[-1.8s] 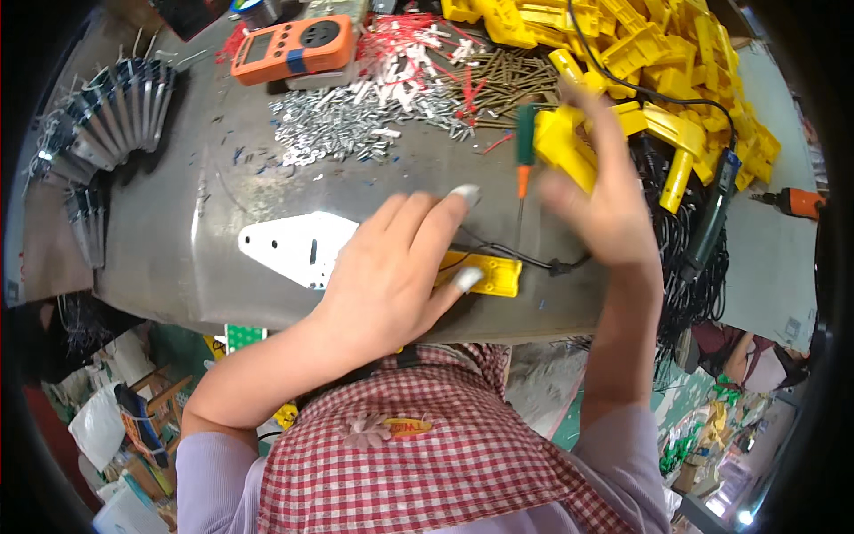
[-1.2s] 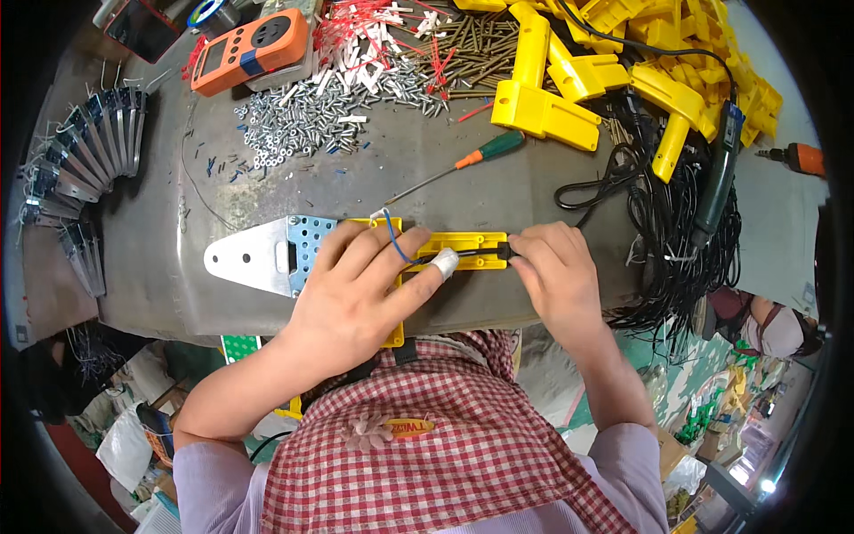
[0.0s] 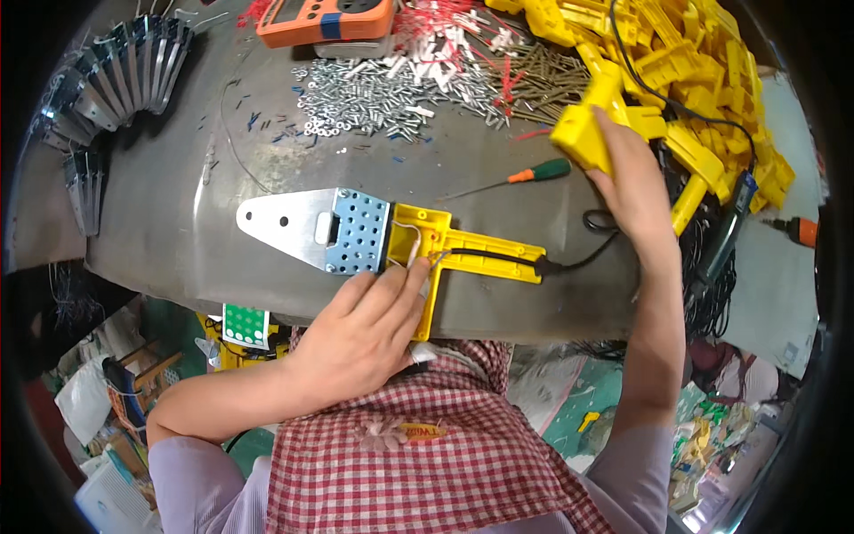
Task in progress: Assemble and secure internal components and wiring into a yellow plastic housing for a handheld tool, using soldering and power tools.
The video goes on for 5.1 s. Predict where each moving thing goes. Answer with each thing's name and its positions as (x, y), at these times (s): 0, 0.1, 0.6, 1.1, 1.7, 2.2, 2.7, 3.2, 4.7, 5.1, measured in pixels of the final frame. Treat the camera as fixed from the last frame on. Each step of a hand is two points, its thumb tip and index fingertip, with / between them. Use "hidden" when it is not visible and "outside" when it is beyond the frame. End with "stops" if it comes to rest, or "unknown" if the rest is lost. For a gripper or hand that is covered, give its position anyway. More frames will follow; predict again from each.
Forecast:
yellow tool body with metal heating plate: (390, 240) (388, 238) (392, 236) (400, 232) (410, 231) (408, 224) (384, 236) (371, 240) (388, 227) (390, 229)
yellow plastic housing cover: (588, 125) (593, 142) (566, 179) (652, 230) (645, 218) (457, 257) (431, 256) (423, 251) (438, 244) (438, 247)
left hand: (397, 356)/(409, 297) (394, 356)/(408, 298) (396, 348)/(415, 297) (396, 341)/(413, 294) (401, 337)/(413, 292) (368, 341)/(375, 287) (447, 265)/(460, 185) (440, 111)/(439, 96) (391, 356)/(399, 337) (399, 349)/(421, 336)
right hand: (596, 168)/(599, 112) (579, 177)/(603, 109) (589, 165)/(572, 134) (585, 258)/(578, 191) (585, 244)/(570, 186) (475, 277)/(486, 221) (461, 265)/(484, 230) (486, 146)/(478, 128) (451, 366)/(433, 336) (444, 194)/(424, 156)

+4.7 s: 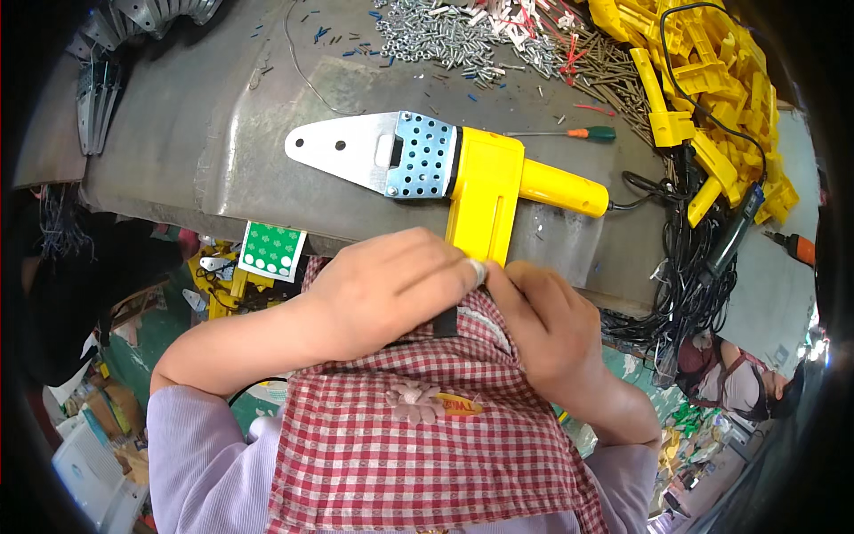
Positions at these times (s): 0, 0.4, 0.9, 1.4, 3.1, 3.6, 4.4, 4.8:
yellow tool body with metal heating plate: (451, 163) (449, 167) (442, 175) (425, 179) (425, 179) (426, 181) (427, 174) (422, 173)
yellow plastic housing cover: (498, 188) (495, 192) (490, 206) (485, 200) (485, 200) (490, 199) (489, 200) (489, 207)
long brass bolt: hidden hidden hidden hidden (661, 164) (524, 226) hidden hidden
small silver screw: hidden (509, 137) (488, 147) (467, 157) hidden hidden hidden hidden
small silver screw: hidden hidden (560, 119) (609, 189) hidden (588, 215) stops
left hand: (444, 294)/(465, 269) (449, 289)/(481, 274) (490, 203)/(510, 147) (533, 97)/(557, 87) (615, 201)/(648, 207) (495, 129)/(547, 118) (508, 179)/(550, 176) (517, 186)/(524, 164)
right hand: (504, 312)/(496, 274) (526, 134)/(515, 95) (577, 128)/(571, 112) (609, 198)/(615, 177) (654, 189)/(638, 163) (539, 257)/(552, 250) (502, 240)/(511, 215) (706, 240)/(734, 241)

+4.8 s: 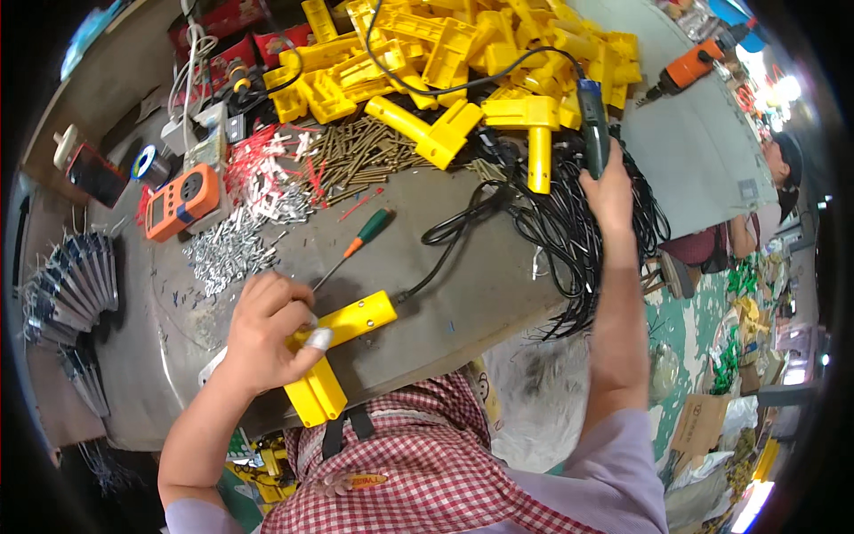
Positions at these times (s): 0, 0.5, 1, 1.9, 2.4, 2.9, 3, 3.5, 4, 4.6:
yellow tool body with metal heating plate: (276, 354) (290, 346) (307, 342) (307, 323) (310, 319) (304, 332) (303, 329) (301, 339) (328, 354) (325, 351)
yellow plastic housing cover: (318, 354) (335, 352) (344, 348) (354, 357) (362, 319) (347, 319) (345, 315) (336, 322) (371, 364) (373, 364)
dark green electric screwdriver: (595, 133) (509, 216) (409, 239) (437, 357) (366, 430) (381, 473) (338, 480) (309, 460) (267, 309) (292, 327)
left hand: (319, 331)/(309, 315) (383, 339)/(380, 298) (392, 340)/(377, 320) (371, 333)/(375, 304) (354, 331)/(343, 273) (342, 356)/(314, 285) (340, 355)/(314, 281) (317, 357)/(307, 301) (334, 384)/(354, 354) (333, 395)/(352, 361)
right hand: (584, 172)/(612, 142) (494, 207)/(460, 204) (395, 311)/(367, 177) (374, 401)/(393, 254) (367, 477)/(325, 346) (328, 506)/(376, 325) (315, 509)/(307, 357) (313, 482)/(276, 379) (247, 374)/(270, 257) (266, 384)/(276, 247)

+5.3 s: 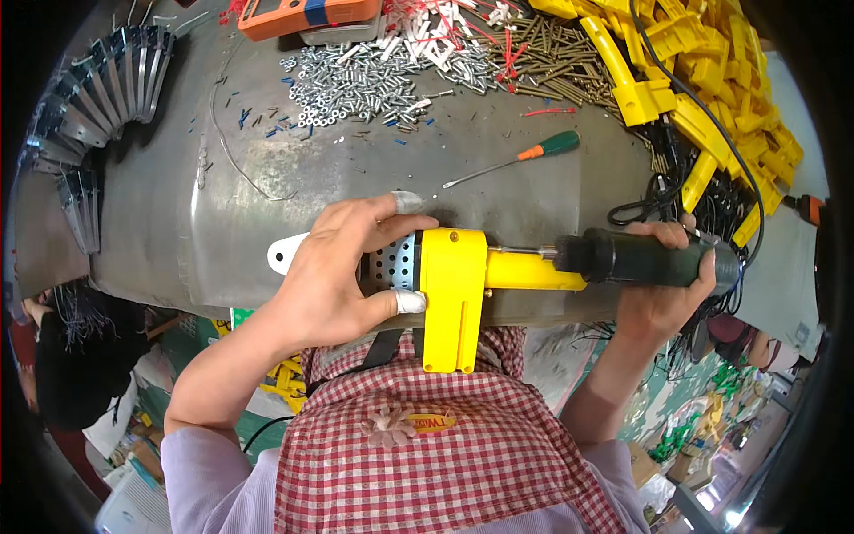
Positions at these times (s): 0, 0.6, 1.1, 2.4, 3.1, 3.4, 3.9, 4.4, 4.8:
dark green electric screwdriver: (643, 260) (629, 240) (513, 345) (634, 262) (621, 250) stops
small silver nut: hidden hidden hidden hidden hidden (311, 152) (353, 196) (400, 243) (402, 244)
left hand: (410, 299)/(399, 207) (413, 304)/(405, 190) (394, 300)/(410, 221) (402, 303)/(388, 201) (319, 144)/(309, 107) (296, 186)/(292, 140) (321, 200)/(331, 185) (367, 252)/(369, 242) (375, 257)/(371, 240)
right hand: (713, 257)/(693, 219) (687, 229)/(667, 200) (526, 357)/(499, 268) (705, 258)/(685, 215) (684, 240)/(664, 203) (684, 240)/(665, 205) (688, 243)/(666, 204) (691, 254)/(672, 215) (692, 252)/(672, 213)

